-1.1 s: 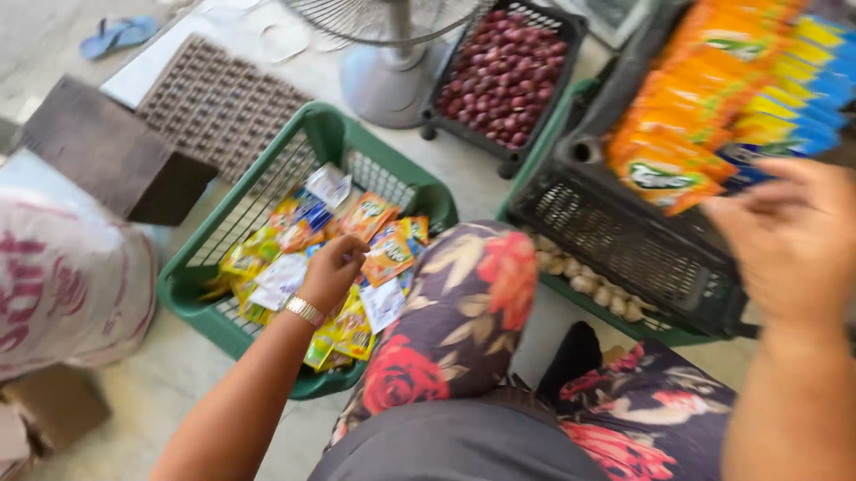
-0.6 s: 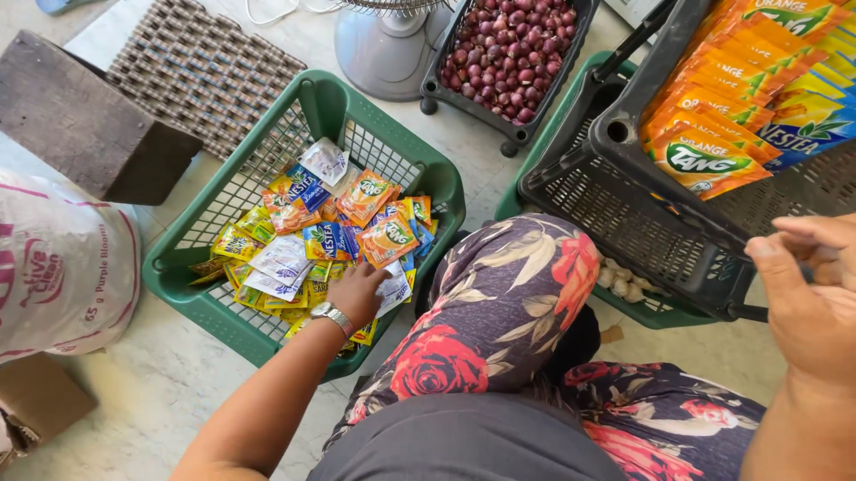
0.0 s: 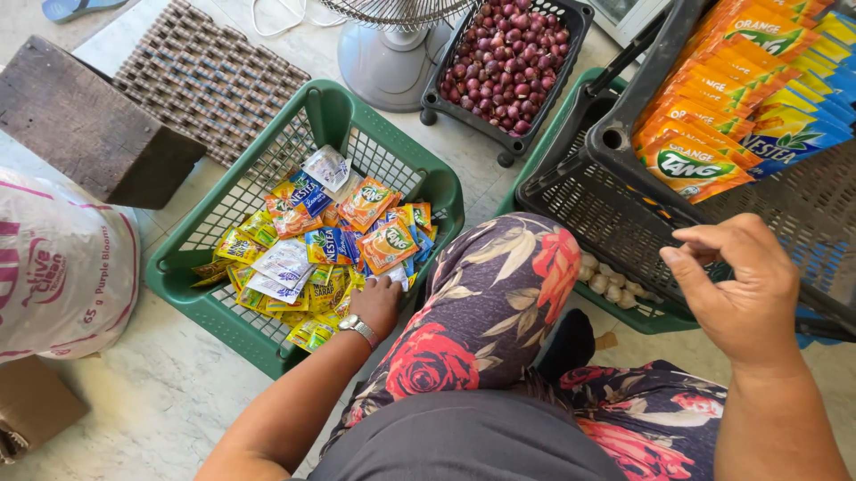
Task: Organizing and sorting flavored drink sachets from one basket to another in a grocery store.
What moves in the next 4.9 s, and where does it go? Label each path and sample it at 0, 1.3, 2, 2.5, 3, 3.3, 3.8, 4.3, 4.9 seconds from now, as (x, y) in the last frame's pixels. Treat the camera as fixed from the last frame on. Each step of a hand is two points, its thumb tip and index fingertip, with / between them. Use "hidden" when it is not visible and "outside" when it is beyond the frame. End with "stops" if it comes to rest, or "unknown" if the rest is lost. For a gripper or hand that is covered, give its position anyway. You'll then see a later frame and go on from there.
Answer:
blue and yellow Nestea sachet: (396, 277) (403, 231) (652, 269) (625, 290) (627, 281) (634, 283) (627, 283) (640, 286) (663, 239)
left hand: (394, 302)/(397, 290) (394, 229)/(384, 220) (435, 307)/(442, 296) (415, 330)/(427, 310) (444, 362)/(453, 354) (442, 361)/(450, 358) (436, 343)/(447, 335) (431, 344)/(435, 335) (398, 274)/(402, 265)
right hand: (670, 250)/(685, 241) (654, 284)/(668, 263) (626, 280)/(636, 280) (596, 298)/(598, 282) (600, 287)/(603, 279) (606, 288)/(609, 281) (601, 288)/(605, 281) (620, 292)/(627, 286) (671, 246)/(670, 221)

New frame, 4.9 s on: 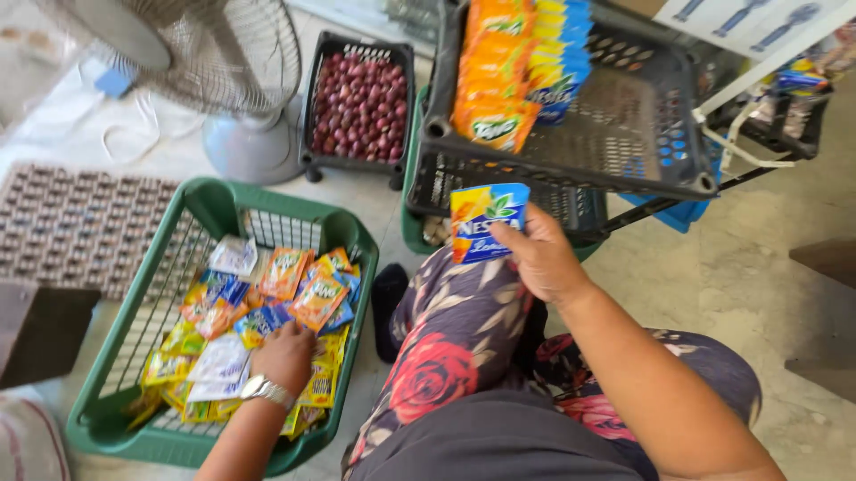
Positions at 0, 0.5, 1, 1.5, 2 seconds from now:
blue and yellow Nestea sachet: (488, 223) (522, 154) (601, 82) (575, 85) (561, 99)
left hand: (312, 352)/(314, 342) (439, 182)/(443, 154) (568, 74)/(569, 62) (558, 70)/(562, 68) (550, 82)/(551, 73)
right hand: (499, 225)/(491, 206) (537, 164)/(539, 153) (591, 98)/(597, 93) (582, 99)/(591, 95) (573, 108)/(588, 97)

